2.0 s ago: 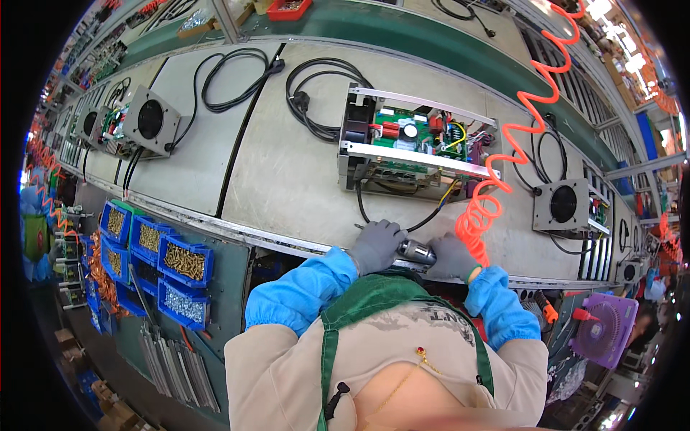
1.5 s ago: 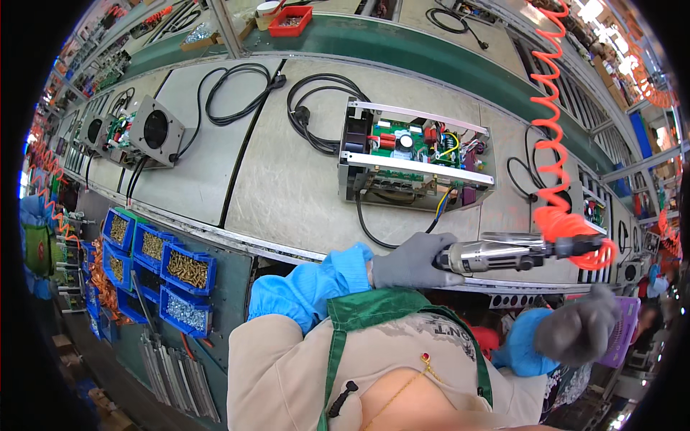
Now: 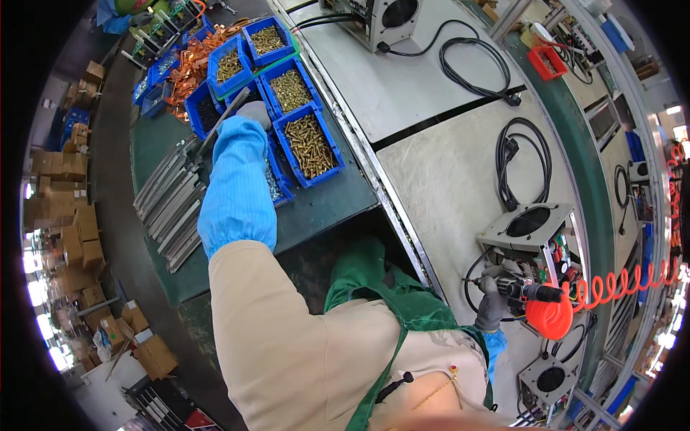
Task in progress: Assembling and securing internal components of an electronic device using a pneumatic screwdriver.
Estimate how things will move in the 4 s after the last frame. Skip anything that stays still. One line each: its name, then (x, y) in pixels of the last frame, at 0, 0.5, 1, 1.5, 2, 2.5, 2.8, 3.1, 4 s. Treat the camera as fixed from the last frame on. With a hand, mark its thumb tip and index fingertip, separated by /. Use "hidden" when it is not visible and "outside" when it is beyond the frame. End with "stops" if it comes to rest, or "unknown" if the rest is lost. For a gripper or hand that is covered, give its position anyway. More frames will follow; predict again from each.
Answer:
silver pneumatic screwdriver: (520, 289) (584, 350) (589, 409) (584, 420) (585, 414) (591, 403) (595, 397) (596, 400) (619, 374)
left hand: (267, 124)/(259, 117) (261, 102)/(258, 100) (341, 189)/(339, 181) (556, 322)/(561, 314) (560, 325)/(564, 323) (564, 322)/(565, 319) (590, 280)/(599, 273) (556, 289)/(562, 295) (583, 294)/(585, 290)
right hand: (487, 280)/(507, 262) (566, 325)/(578, 317) (583, 406)/(607, 400) (578, 427)/(599, 419) (583, 414)/(604, 404) (588, 404)/(609, 392) (594, 402)/(611, 391) (595, 404)/(610, 395) (619, 370)/(637, 356)

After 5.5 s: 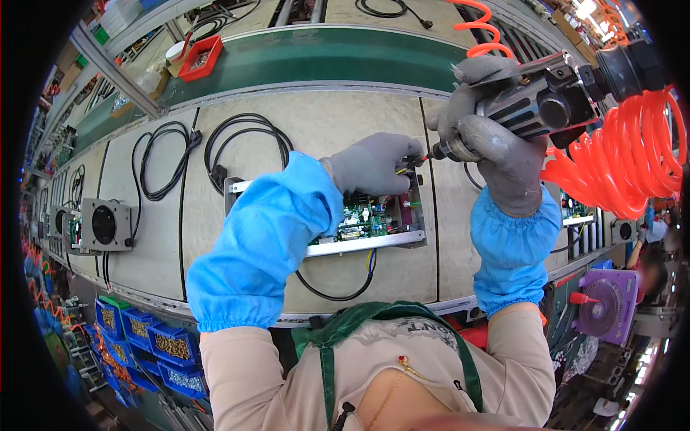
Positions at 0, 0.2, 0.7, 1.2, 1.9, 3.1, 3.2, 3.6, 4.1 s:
silver pneumatic screwdriver: (523, 106) (522, 101) (516, 93) (505, 72) (513, 77) (504, 93) (519, 96) (583, 186) (603, 300)
thin yellow ground wire: (402, 170) hidden hidden hidden hidden (378, 160) stops
left hand: (406, 185)/(419, 160) (419, 185)/(404, 162) (417, 186)/(407, 160) (400, 173)/(389, 167) (404, 168)/(395, 163) (314, 311)/(310, 305) (296, 312)/(293, 306) (208, 339)/(204, 338) (202, 343)/(196, 343)
right hand: (472, 123)/(461, 63) (467, 119)/(454, 59) (467, 114)/(454, 54) (461, 88)/(437, 50) (459, 92)/(449, 53) (497, 83)/(467, 68) (522, 84)/(495, 66) (601, 200)/(595, 153) (604, 315)/(646, 259)

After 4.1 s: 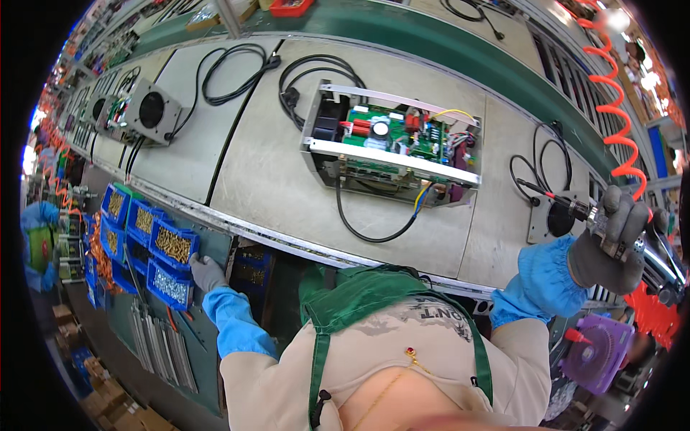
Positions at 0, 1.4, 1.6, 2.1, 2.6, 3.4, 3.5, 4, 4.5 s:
silver pneumatic screwdriver: (631, 242) (595, 233) (600, 235) (600, 249) (563, 198) (456, 154) (471, 153) (500, 167) (588, 194)
black cable with yellow and blue wire ends: (415, 213) (415, 213) (413, 212) (416, 212) (437, 201) (443, 197) (447, 194) (432, 203) (432, 204)
left hand: (204, 255)/(197, 255) (413, 193)/(425, 194) (408, 196)/(405, 193) (416, 216)/(414, 214) (446, 198)/(442, 191) (452, 195)/(447, 187) (452, 198)/(447, 188) (466, 165)/(467, 161) (464, 163)/(470, 153)
right hand: (632, 258)/(661, 206) (593, 237)/(607, 174) (600, 237)/(613, 179) (596, 251)/(608, 203) (544, 213)/(540, 165) (466, 198)/(459, 170) (474, 197)/(464, 169) (491, 210)/(479, 181) (560, 218)/(560, 163)

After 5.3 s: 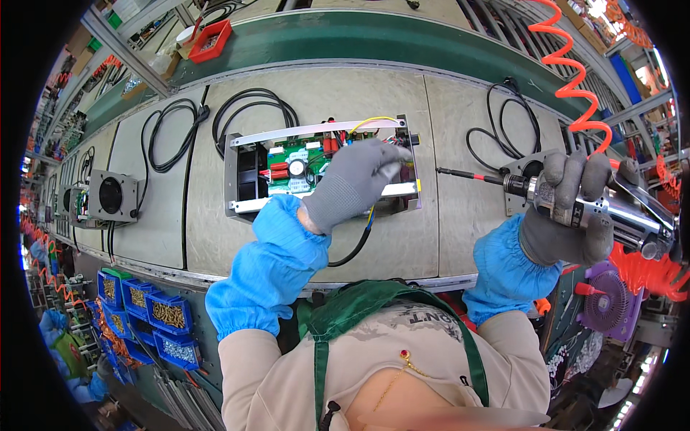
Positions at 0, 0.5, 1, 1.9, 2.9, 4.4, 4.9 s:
silver pneumatic screwdriver: (604, 211) (603, 229) (570, 224) (527, 157) (515, 225) (540, 203) (560, 190)
left hand: (397, 167)/(407, 160) (399, 164)/(404, 163) (402, 182)/(402, 176) (407, 180)/(413, 173) (416, 168)/(425, 163) (417, 174)/(431, 171) (420, 176)/(434, 171)
right hand: (599, 224)/(635, 152) (588, 244)/(640, 167) (535, 223)/(589, 135) (455, 145)/(495, 72) (467, 250)/(533, 147) (509, 208)/(549, 137) (527, 191)/(561, 132)

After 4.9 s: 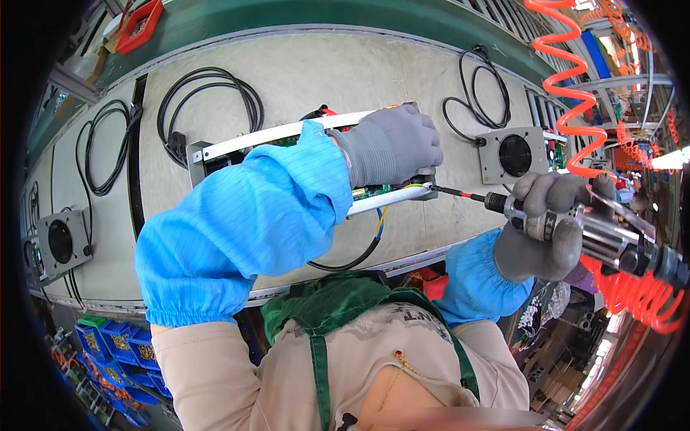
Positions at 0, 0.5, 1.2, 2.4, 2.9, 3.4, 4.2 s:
silver pneumatic screwdriver: (593, 234) (583, 233) (584, 223) (580, 198) (566, 157) (593, 194) (570, 314)
left hand: (410, 166)/(424, 159) (417, 167)/(430, 162) (421, 166)/(432, 158) (423, 197)/(421, 181) (295, 283)/(291, 269) (192, 341)/(186, 340) (215, 289)/(223, 278)
right hand: (563, 228)/(600, 174) (552, 227)/(601, 162) (557, 213)/(593, 152) (546, 186)/(573, 126) (554, 153)/(558, 98) (625, 212)/(637, 154) (592, 336)/(658, 239)

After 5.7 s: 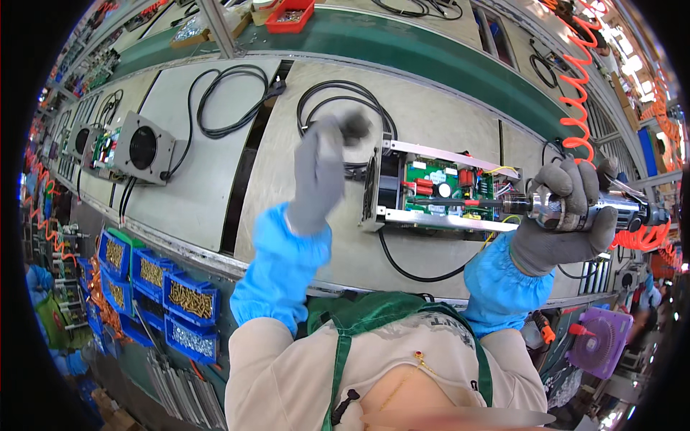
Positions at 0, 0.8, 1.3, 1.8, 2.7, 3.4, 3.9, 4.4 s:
silver pneumatic screwdriver: (588, 210) (555, 137) (515, 106) (500, 85) (479, 66) (485, 62) (488, 51) (487, 49)
left hand: (345, 132)/(366, 118) (430, 124)/(445, 153) (430, 118)/(440, 158) (427, 112)/(444, 157) (356, 195)/(358, 182) (233, 322)/(225, 319) (236, 314)/(232, 312) (194, 367)/(190, 367)
right hand: (613, 220)/(613, 160) (549, 136)/(551, 85) (487, 121)/(493, 50) (469, 98)/(476, 35) (463, 68)/(449, 39) (471, 58)/(443, 22) (464, 43)/(444, 38) (465, 45)/(441, 17)

